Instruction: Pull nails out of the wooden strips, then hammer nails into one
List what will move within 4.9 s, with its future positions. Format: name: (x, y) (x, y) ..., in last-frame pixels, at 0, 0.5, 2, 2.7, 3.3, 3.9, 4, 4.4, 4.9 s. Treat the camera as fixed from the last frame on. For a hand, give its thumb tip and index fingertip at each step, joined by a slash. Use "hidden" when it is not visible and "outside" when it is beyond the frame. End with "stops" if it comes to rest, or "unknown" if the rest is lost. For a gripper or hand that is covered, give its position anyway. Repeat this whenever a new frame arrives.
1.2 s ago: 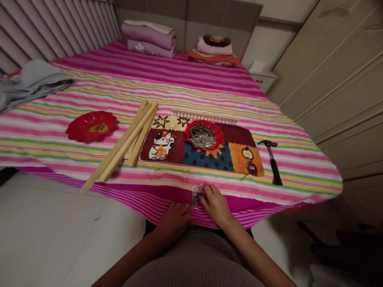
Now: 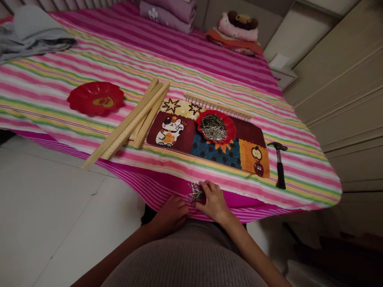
handful of steel nails: (196, 192) (191, 194) (200, 193) (221, 131) hidden hidden hidden hidden hidden
small bunch of a few steel nails: hidden hidden hidden (198, 196) (198, 196) (198, 196) (196, 195) (194, 196) (187, 203)
right hand: (196, 202)/(199, 182) (192, 200)/(190, 191) (199, 197)/(197, 192) (219, 137)/(218, 133) (229, 149)/(226, 149) (205, 197)/(202, 198) (203, 196)/(200, 198) (202, 199)/(192, 193) (190, 201)/(187, 200)

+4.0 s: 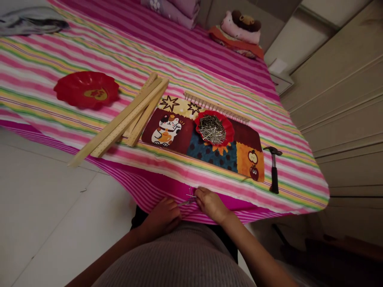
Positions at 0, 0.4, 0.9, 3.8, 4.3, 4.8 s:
wooden strip studded with nails: (218, 108) (218, 108) (218, 108) (210, 113) (226, 110) (177, 146)
small bunch of a few steel nails: (191, 198) (188, 198) (181, 205) hidden hidden hidden
right hand: (198, 198)/(194, 200) (197, 201)/(187, 195) (184, 203)/(181, 202) (245, 119)/(241, 117) (264, 110)/(263, 112) (194, 179)/(194, 180)

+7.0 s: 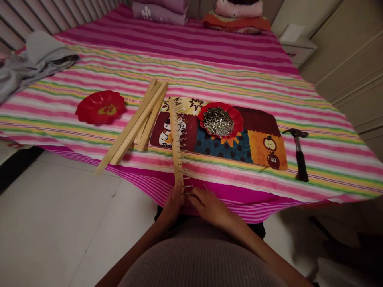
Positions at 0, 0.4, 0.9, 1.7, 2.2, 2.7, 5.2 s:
wooden strip studded with nails: (177, 147) (176, 149) (176, 149) (175, 148) (187, 146) (186, 148) hidden
right hand: (189, 198)/(192, 204) (195, 199)/(196, 202) (196, 194)/(200, 201) (184, 188)/(187, 190) (190, 191)/(192, 201) (191, 191)/(194, 198) (185, 194)/(185, 194)

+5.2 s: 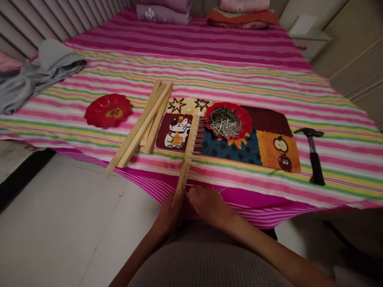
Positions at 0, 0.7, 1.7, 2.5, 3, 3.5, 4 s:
right hand: (192, 197)/(192, 197) (194, 197)/(197, 195) (188, 193)/(191, 194) (205, 200)/(202, 201) (189, 197)/(186, 197) (210, 197)/(208, 195) (192, 195)/(191, 194)

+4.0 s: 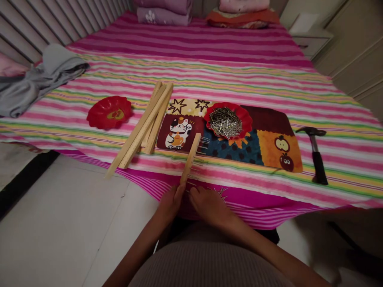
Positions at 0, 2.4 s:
right hand: (192, 195)/(192, 195) (206, 198)/(208, 196)

